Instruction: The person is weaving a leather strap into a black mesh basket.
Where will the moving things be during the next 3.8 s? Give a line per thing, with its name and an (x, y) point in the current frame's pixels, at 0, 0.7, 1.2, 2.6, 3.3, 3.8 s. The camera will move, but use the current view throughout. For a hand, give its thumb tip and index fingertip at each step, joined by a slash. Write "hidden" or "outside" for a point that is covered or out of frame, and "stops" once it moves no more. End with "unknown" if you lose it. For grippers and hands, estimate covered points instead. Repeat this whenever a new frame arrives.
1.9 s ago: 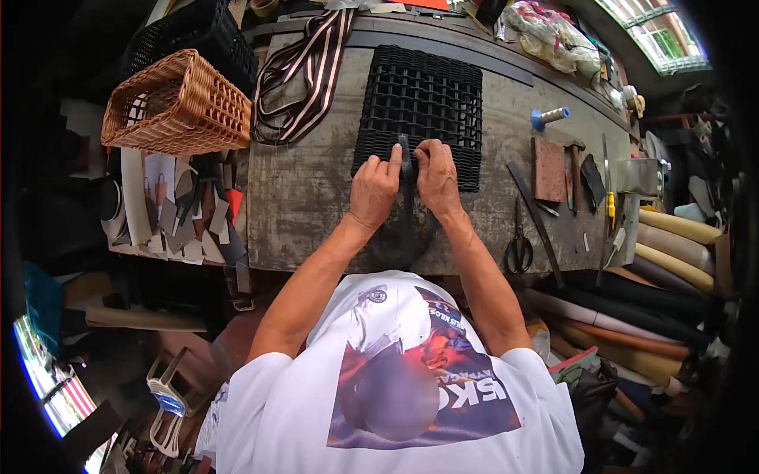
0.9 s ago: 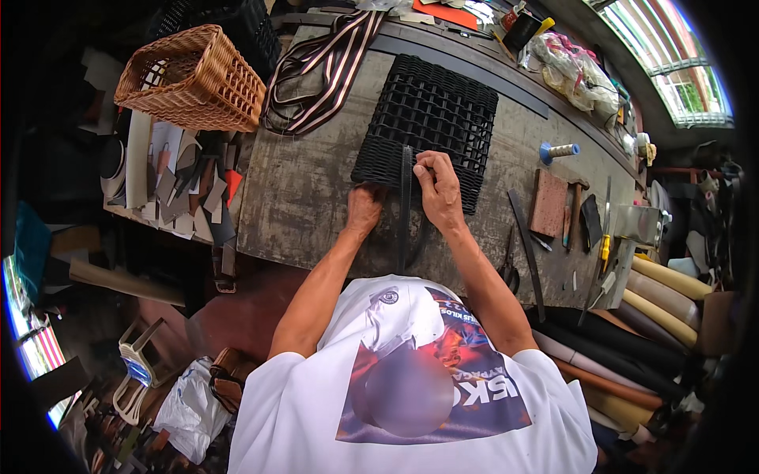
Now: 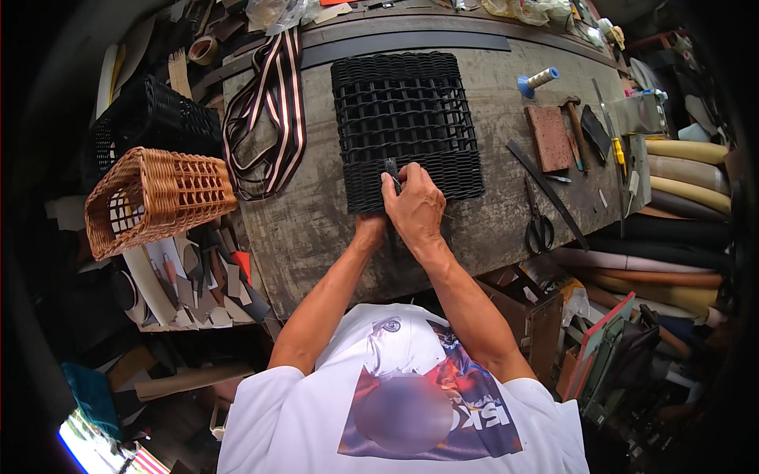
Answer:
needle with thread: (396, 179) (399, 184) (401, 179) hidden (403, 222) (367, 153)
left hand: (386, 190)/(388, 188) (381, 204)/(384, 196) (372, 211)/(374, 203) (373, 199)/(386, 188) (376, 186)/(392, 186) (379, 182)/(395, 174)
right hand: (386, 176)/(404, 176) (388, 181)/(405, 177) (393, 185)/(404, 173) (402, 197)/(396, 194) (416, 219)/(404, 222) (378, 141)/(351, 145)

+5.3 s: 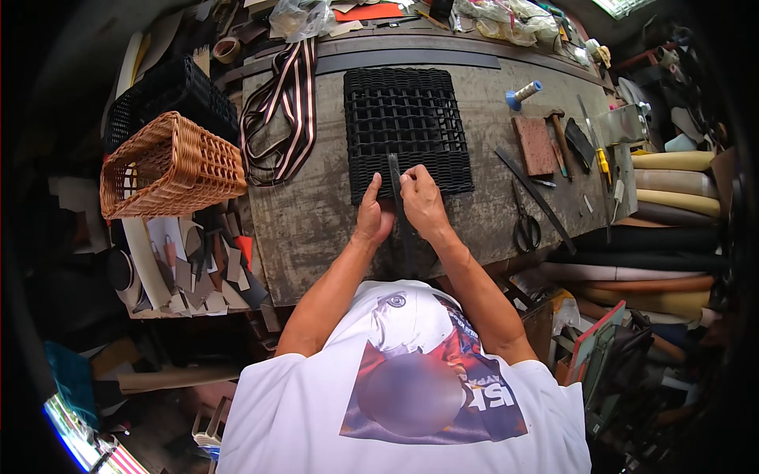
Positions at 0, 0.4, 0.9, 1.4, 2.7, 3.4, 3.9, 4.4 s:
needle with thread: (402, 178) (397, 181) (390, 190) (401, 193) (489, 277) (538, 359) (542, 408) (553, 387)
left hand: (376, 173)/(395, 172) (380, 198)/(375, 187) (389, 184)/(388, 161) (384, 197)/(383, 154) (396, 172)/(396, 168) (396, 157)/(389, 160) (395, 152)/(390, 157) (398, 149)/(389, 160)
right hand: (405, 177)/(406, 176) (405, 187)/(401, 179) (393, 191)/(387, 196) (405, 200)/(404, 193) (492, 284)/(494, 283) (541, 361)/(541, 355) (550, 406)/(547, 403) (568, 379)/(561, 379)

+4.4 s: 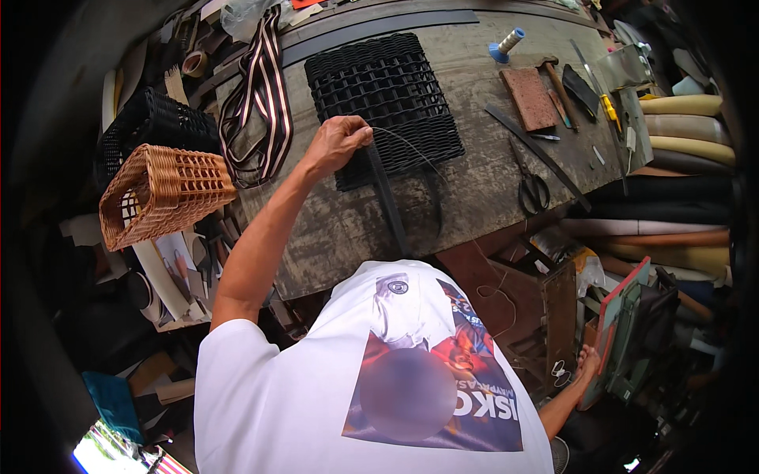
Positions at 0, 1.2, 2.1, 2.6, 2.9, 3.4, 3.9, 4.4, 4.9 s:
needle with thread: (579, 355) (390, 151) (385, 161) (382, 163) (381, 163) (380, 157) stops
right hand: (593, 346)/(587, 346) (400, 153)/(402, 150) (393, 166)/(391, 160) (393, 178)/(384, 161) (391, 178)/(383, 161) (387, 167)/(383, 155) stops

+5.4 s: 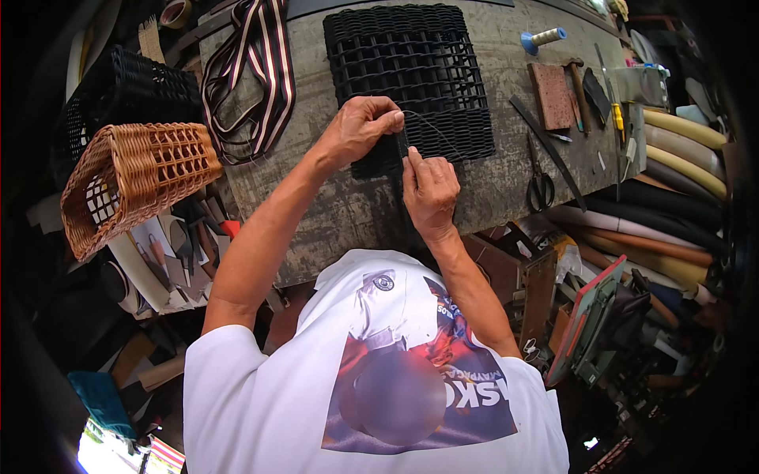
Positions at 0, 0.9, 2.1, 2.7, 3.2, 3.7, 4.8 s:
black leather strap: (400, 185) (408, 185) (407, 184) (407, 183) (408, 186) (406, 194) (429, 186)
needle with thread: (408, 149) (409, 144) (410, 144) (410, 143) (405, 141) (413, 145) (427, 140)
right hand: (407, 161)/(412, 151) (421, 151)/(412, 142) (414, 155)/(410, 146) (415, 151)/(411, 143) (413, 144)/(409, 138) (405, 160)/(415, 137) (428, 149)/(429, 138)

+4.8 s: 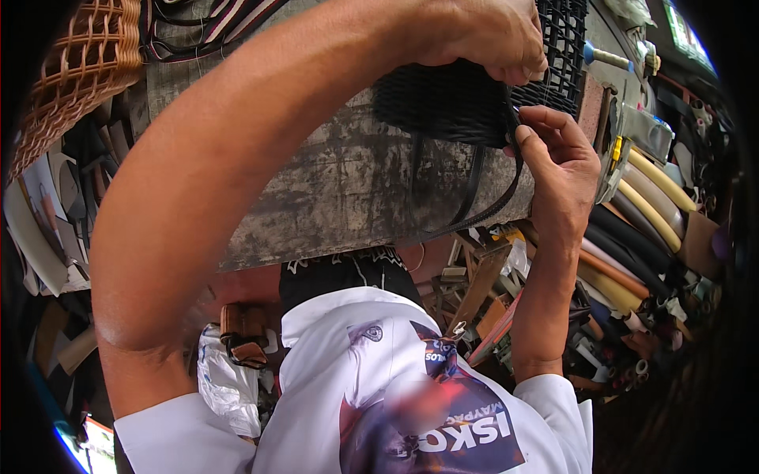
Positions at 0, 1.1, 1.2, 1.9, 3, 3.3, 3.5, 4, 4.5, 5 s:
black leather strap: (515, 184) (502, 149) (504, 149) (508, 153) (507, 149) (505, 148) (504, 147) (501, 144) (477, 160) (469, 157)
needle with thread: (517, 114) (517, 114) (523, 117) (528, 114) (523, 113) (526, 123) (524, 120) (521, 115) (492, 92) (513, 86)
left hand: (536, 71)/(511, 84) (505, 103)/(505, 98) (508, 108)/(508, 103) (514, 116)/(511, 108) (515, 114)/(506, 104) (515, 111)/(504, 101) (518, 103)/(505, 92) (526, 68)/(510, 69) (520, 59)/(496, 70) (512, 47)/(490, 62)
right hand: (519, 127)/(519, 112) (530, 128)/(522, 112) (529, 131)/(523, 113) (535, 133)/(531, 109) (527, 132)/(526, 107) (527, 133)/(525, 108) (530, 130)/(526, 106) (529, 129)/(532, 111) (502, 120)/(502, 96) (520, 98)/(528, 77)

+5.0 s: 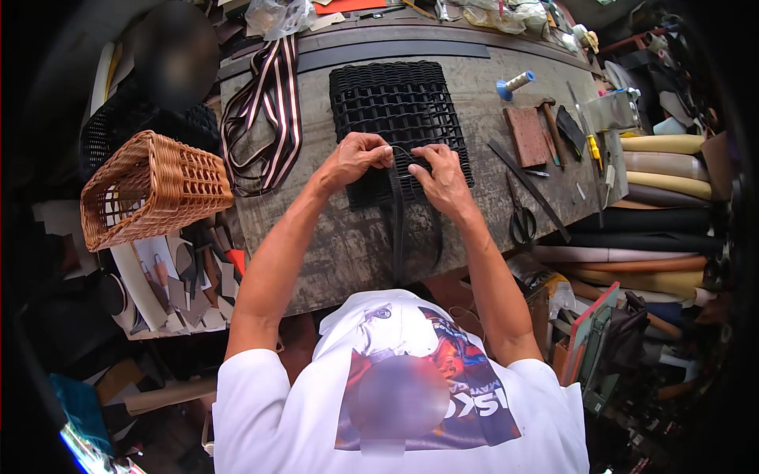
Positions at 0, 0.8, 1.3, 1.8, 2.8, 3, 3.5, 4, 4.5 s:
black leather strap: (398, 213) (396, 214) (397, 207) (397, 208) (397, 212) (398, 213) (398, 214) (397, 215) (400, 234)
right hand: (417, 168)/(419, 153) (440, 246)/(439, 242) (406, 179)/(397, 175) (395, 182)/(392, 180) (385, 183)/(380, 182) (388, 188)/(386, 188) (490, 328)/(490, 330) (547, 277)/(553, 270) (390, 184)/(395, 170)

